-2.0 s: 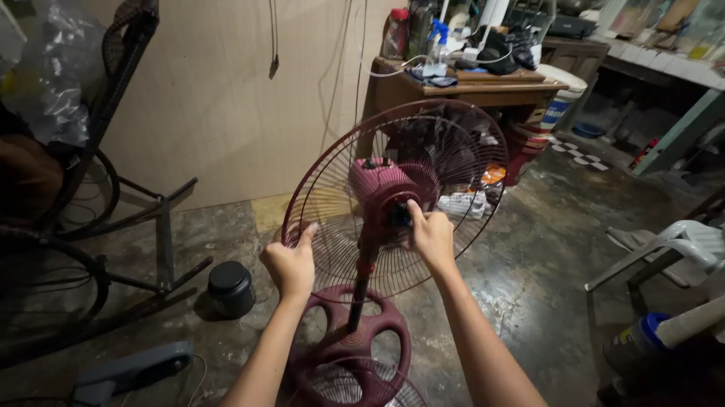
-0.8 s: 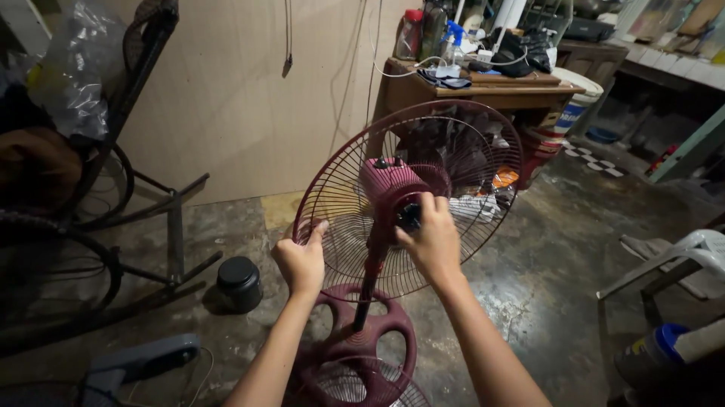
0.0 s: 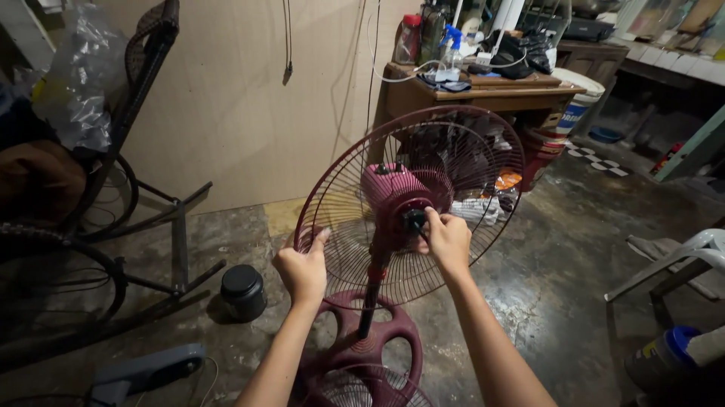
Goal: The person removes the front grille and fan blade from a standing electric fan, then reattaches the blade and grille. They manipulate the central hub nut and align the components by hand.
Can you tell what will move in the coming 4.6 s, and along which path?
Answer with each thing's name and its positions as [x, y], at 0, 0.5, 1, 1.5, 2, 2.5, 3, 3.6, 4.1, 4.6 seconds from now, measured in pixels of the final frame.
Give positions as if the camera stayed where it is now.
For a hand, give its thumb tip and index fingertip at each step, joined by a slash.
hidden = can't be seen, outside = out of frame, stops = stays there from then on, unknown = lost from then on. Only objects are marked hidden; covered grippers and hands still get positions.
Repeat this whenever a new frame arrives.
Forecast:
red three-blade fan propeller: hidden hidden hidden hidden hidden hidden [364, 351] [364, 351] [389, 365] [462, 368]
left hand: [326, 230]/[311, 236] [325, 230]/[311, 234] [324, 232]/[313, 231] [322, 231]/[317, 231] [321, 233]/[314, 230] [319, 229]/[313, 224] [315, 231]/[309, 226] [310, 236]/[295, 215] [306, 231]/[287, 204] unknown
right hand: [425, 206]/[424, 226] [414, 211]/[421, 223] [420, 207]/[421, 231] [427, 212]/[425, 232] [445, 304]/[429, 315] [359, 300]/[369, 301] [365, 307]/[372, 300] outside outside [406, 370]/[452, 352]

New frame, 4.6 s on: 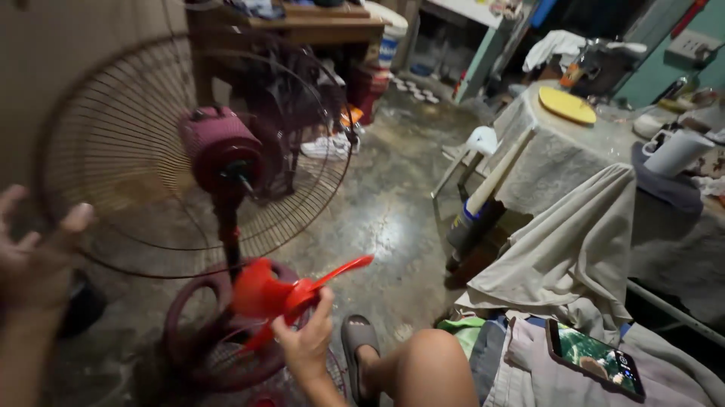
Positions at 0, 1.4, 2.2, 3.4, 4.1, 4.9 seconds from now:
red three-blade fan propeller: [294, 301] [310, 250] [297, 263] [286, 309] [300, 239] [262, 210]
right hand: [275, 315]/[313, 284] [304, 257]/[292, 222] [320, 263]/[296, 236] [317, 258]/[284, 285] [299, 270]/[310, 222] [254, 235]/[279, 198]

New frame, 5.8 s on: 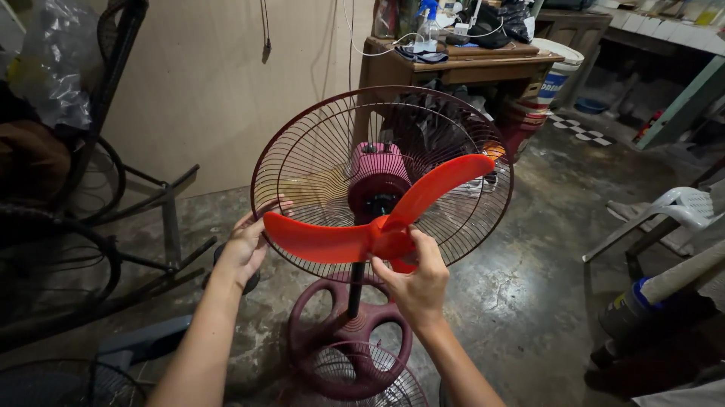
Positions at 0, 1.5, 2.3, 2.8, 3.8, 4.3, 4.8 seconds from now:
red three-blade fan propeller: [390, 236] [396, 228] [393, 224] [393, 219] [393, 219] [393, 219] [402, 220]
black blade spinner cap: hidden hidden hidden hidden outside [415, 271] [434, 256]
left hand: [272, 214]/[279, 200] [275, 248]/[296, 208] [280, 244]/[293, 208] [283, 234]/[290, 210] [275, 249]/[271, 221] [285, 246]/[250, 223] [358, 269]/[344, 230]
right hand: [378, 257]/[408, 231] [379, 240]/[405, 213] [374, 241]/[404, 212] [420, 260]/[435, 247] outside [435, 266]/[404, 261] [459, 252]/[426, 235]

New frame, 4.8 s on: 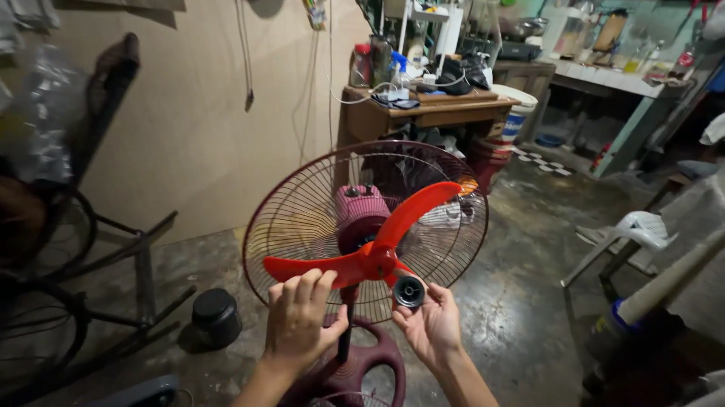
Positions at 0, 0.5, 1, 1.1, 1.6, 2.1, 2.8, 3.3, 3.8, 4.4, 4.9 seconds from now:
red three-blade fan propeller: [378, 260] [367, 264] [365, 267] [365, 269] [376, 265] [384, 264] stops
black blade spinner cap: [409, 292] [396, 291] [379, 280] [379, 282] [377, 284] [393, 288] [385, 282] stops
left hand: [341, 308]/[327, 271] [331, 299]/[333, 255] [331, 296]/[335, 260] [331, 297]/[334, 260] [330, 293]/[336, 258] [332, 292]/[341, 256] [331, 292]/[342, 256] [335, 295]/[342, 256] stops
right hand: [430, 286]/[401, 273] [400, 291]/[399, 279] [373, 289]/[388, 274] [373, 291]/[387, 277] [375, 295]/[384, 281] [388, 298]/[400, 285] [383, 296]/[390, 279] [389, 280]/[389, 301] [378, 287]/[395, 285] [376, 287]/[390, 291] [378, 284]/[389, 294]

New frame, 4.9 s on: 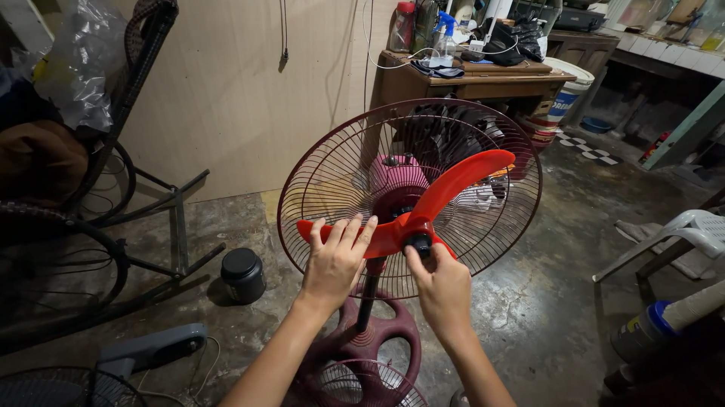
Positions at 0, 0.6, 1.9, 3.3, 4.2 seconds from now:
right hand: [409, 248]/[420, 261] [406, 257]/[419, 241] stops

